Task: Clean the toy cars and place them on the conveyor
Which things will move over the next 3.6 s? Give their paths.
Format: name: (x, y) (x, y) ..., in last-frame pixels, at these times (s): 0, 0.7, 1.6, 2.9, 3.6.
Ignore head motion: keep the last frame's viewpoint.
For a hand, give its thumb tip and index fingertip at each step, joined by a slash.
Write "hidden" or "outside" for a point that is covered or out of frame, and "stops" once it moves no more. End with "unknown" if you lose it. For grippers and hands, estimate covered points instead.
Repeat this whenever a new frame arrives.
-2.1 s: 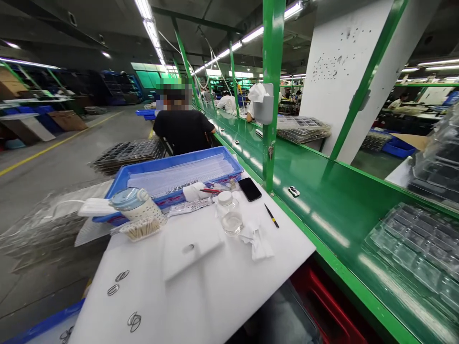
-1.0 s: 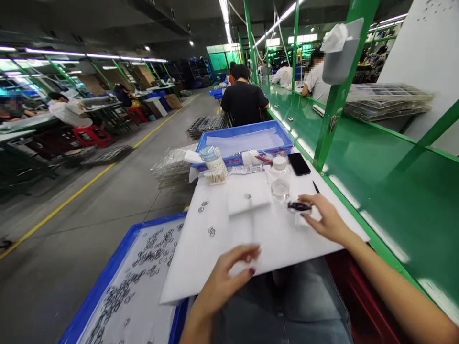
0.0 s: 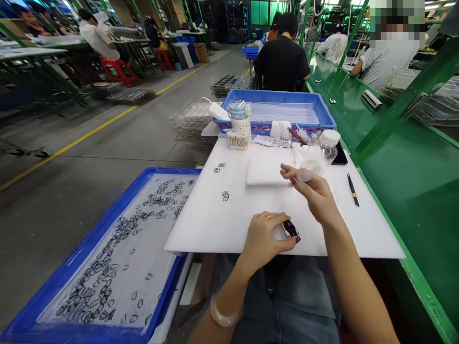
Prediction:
clear plastic syringe: (302, 176) (331, 207) (330, 210) (297, 150) (281, 160)
left hand: (297, 239)/(294, 219) (296, 228)/(294, 217) (295, 228)/(294, 217) (298, 238)/(294, 219) (285, 239)/(293, 221)
right hand: (291, 178)/(284, 180) (356, 198)/(323, 221) (353, 201)/(320, 224) (287, 144)/(277, 156) (340, 180)/(345, 188)

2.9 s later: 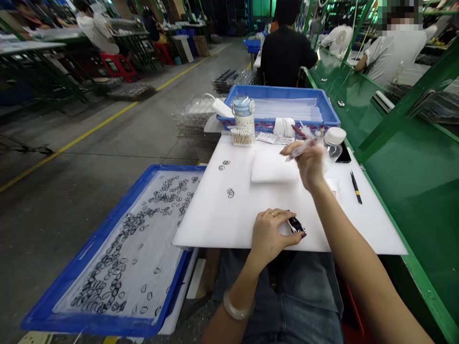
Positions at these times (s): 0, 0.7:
clear plastic syringe: (301, 149) (285, 159)
left hand: (303, 235)/(298, 217) (290, 237)/(297, 219)
right hand: (293, 144)/(282, 155) (344, 179)/(348, 187)

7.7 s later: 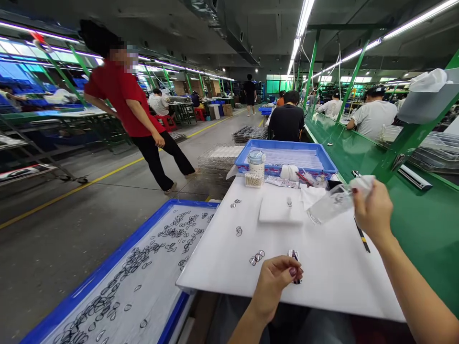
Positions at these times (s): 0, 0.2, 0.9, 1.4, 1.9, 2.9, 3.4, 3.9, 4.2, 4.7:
black and white toy car: (295, 265) (295, 265) (295, 265) (295, 265) (295, 265) (294, 264) (294, 267) (298, 279) stops
white wiping cloth: (362, 185) (335, 186) (362, 293) (304, 276) (303, 280) (313, 285) (314, 284) (319, 283) (315, 298) (316, 272)
clear plastic bottle with white cap: (335, 203) (322, 207) (323, 201) stops
small black-rimmed oval part: (293, 271) (288, 271) (285, 266) (284, 267) (285, 268) hidden hidden hidden hidden hidden
left hand: (299, 270)/(300, 268) (289, 266)/(292, 265) (284, 262)/(287, 261) (283, 264)/(287, 264) (286, 266)/(286, 265) (296, 272)/(296, 262) (292, 271)/(294, 259) (304, 291)/(300, 259) (293, 275)/(298, 259) (291, 275)/(296, 260)
right hand: (352, 193)/(361, 188) (331, 189)/(336, 186) (343, 244)/(350, 257) (302, 266)/(295, 265) (297, 272)/(291, 269) (302, 269)/(300, 270) (300, 269)/(300, 270) (317, 275)/(312, 270) (312, 290)/(306, 280) (318, 269)/(313, 260)

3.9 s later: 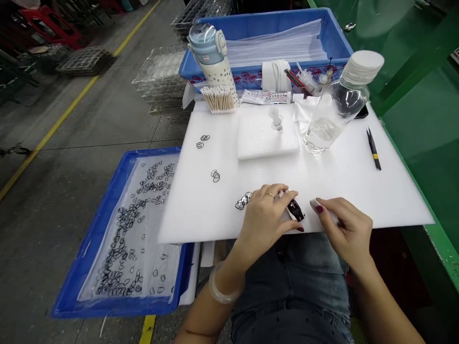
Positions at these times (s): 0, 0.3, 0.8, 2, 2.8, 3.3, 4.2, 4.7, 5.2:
black and white toy car: (388, 68) (388, 68) (388, 68) (388, 68) (388, 68) (421, 110) (280, 216) (293, 219) (288, 208)
clear plastic syringe: (276, 119) (276, 119) (276, 119) (276, 119) (276, 119) (276, 119) (276, 119) (282, 115) (348, 183)
white wiping cloth: (316, 204) (311, 216) (313, 195) (341, 194) stops
left hand: (302, 222)/(297, 193) (289, 210)/(295, 194) (287, 210)/(293, 195) (276, 202)/(282, 193) (283, 209)/(286, 203) (280, 203)/(288, 200) (279, 234)/(289, 205) (297, 226)/(295, 200) (295, 213)/(295, 198)
right hand: (319, 207)/(313, 204) (312, 222)/(305, 216) (320, 201)/(314, 192) (303, 203)/(299, 182) (426, 164)/(427, 160) (402, 123)/(408, 128) (293, 160)/(292, 143) (271, 128)/(274, 138) (452, 161)/(338, 210)

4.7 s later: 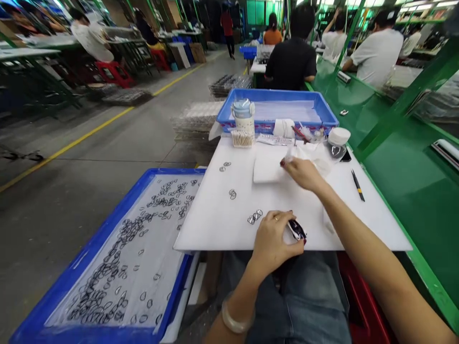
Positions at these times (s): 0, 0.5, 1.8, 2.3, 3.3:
black and white toy car: (297, 229) (293, 219) (294, 222) (294, 231) (291, 222)
clear plastic syringe: (289, 156) (332, 198) (335, 208) (287, 162) (286, 165)
left hand: (299, 243)/(297, 220) (297, 230)/(297, 217) (297, 230)/(296, 215) (293, 241)/(296, 221) (265, 212)/(269, 212)
right hand: (281, 163)/(282, 170) (372, 186)/(328, 217) (356, 193)/(322, 223) (291, 153)/(284, 171) unknown

